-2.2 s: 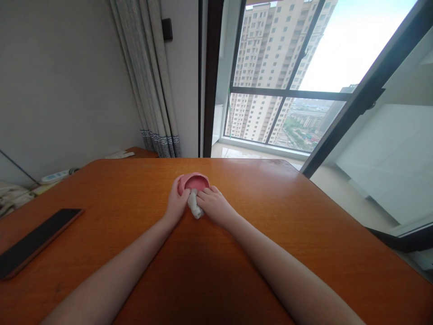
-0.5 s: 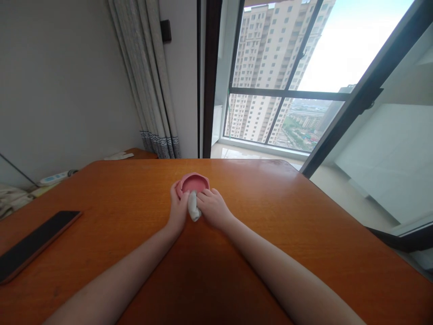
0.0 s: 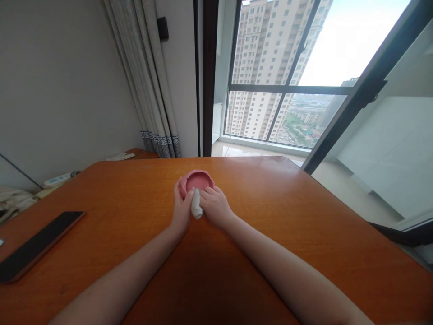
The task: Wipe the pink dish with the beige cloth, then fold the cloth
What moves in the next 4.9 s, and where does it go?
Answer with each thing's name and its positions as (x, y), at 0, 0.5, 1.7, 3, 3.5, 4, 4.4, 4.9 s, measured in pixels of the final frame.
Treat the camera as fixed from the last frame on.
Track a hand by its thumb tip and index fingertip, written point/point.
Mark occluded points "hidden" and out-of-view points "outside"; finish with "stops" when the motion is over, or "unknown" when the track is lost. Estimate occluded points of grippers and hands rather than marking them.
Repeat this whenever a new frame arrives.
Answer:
beige cloth: (197, 204) (198, 204) (196, 207) (188, 205) (201, 203) (195, 201) (190, 205) (200, 204)
right hand: (198, 201)/(198, 202) (199, 201)/(199, 201) (196, 203)/(197, 203) (192, 212)/(182, 197) (202, 201)/(200, 200) (200, 201)/(198, 200) (197, 204)/(195, 201) (204, 201)/(201, 201)

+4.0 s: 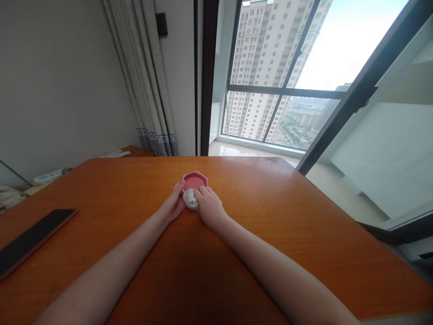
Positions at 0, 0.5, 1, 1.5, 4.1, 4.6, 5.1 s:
pink dish: (195, 183) (194, 184) (192, 186) (194, 183) (191, 191) (196, 187) (193, 189)
beige cloth: (191, 200) (187, 203) (196, 202) (200, 199) (209, 184) (216, 183) (213, 186)
right hand: (197, 199)/(194, 199) (194, 202)/(191, 200) (200, 200)/(197, 199) (203, 197)/(202, 197) (199, 186)/(199, 176) (208, 183)/(207, 176) (205, 185)/(205, 179)

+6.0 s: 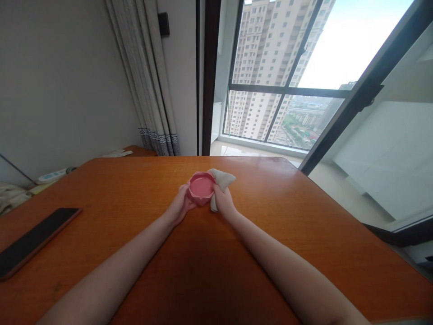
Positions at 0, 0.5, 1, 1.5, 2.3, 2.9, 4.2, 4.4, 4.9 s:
pink dish: (202, 188) (198, 185) (192, 191) (197, 196) (198, 188) (198, 193) (193, 189) (201, 191) (202, 193)
beige cloth: (221, 183) (218, 185) (213, 187) (215, 184) (217, 184) (216, 183) (208, 204) (216, 200) (218, 200)
left hand: (191, 185)/(196, 181) (188, 185)/(189, 178) (180, 184)/(183, 178) (189, 188)/(192, 182) (192, 186)/(192, 182) (193, 186)/(192, 183) (190, 190)/(191, 184) (195, 190)/(196, 185) (195, 188)/(194, 185)

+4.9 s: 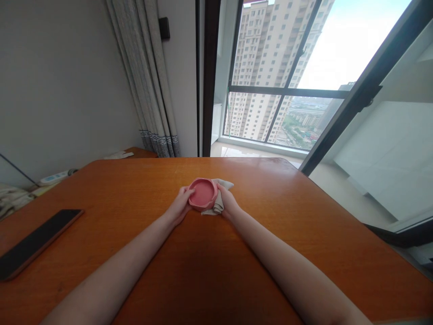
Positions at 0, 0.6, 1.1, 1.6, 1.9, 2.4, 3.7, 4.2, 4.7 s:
pink dish: (203, 194) (202, 197) (197, 192) (196, 193) (195, 194) (189, 189) hidden hidden (258, 189)
beige cloth: (219, 200) (219, 199) (212, 201) (211, 204) (210, 205) (209, 208) (208, 201) stops
left hand: (196, 189)/(195, 186) (194, 189)/(193, 189) (190, 189)/(190, 188) (189, 187)/(191, 183) (186, 186)/(186, 183) (180, 186)/(183, 184) (209, 219)/(209, 212) (202, 215)/(208, 213) (193, 190)/(196, 190)
right hand: (215, 185)/(211, 185) (215, 184)/(212, 185) (211, 185)/(209, 183) (211, 184)/(207, 185) (210, 185)/(205, 187) (206, 188)/(210, 181) unknown

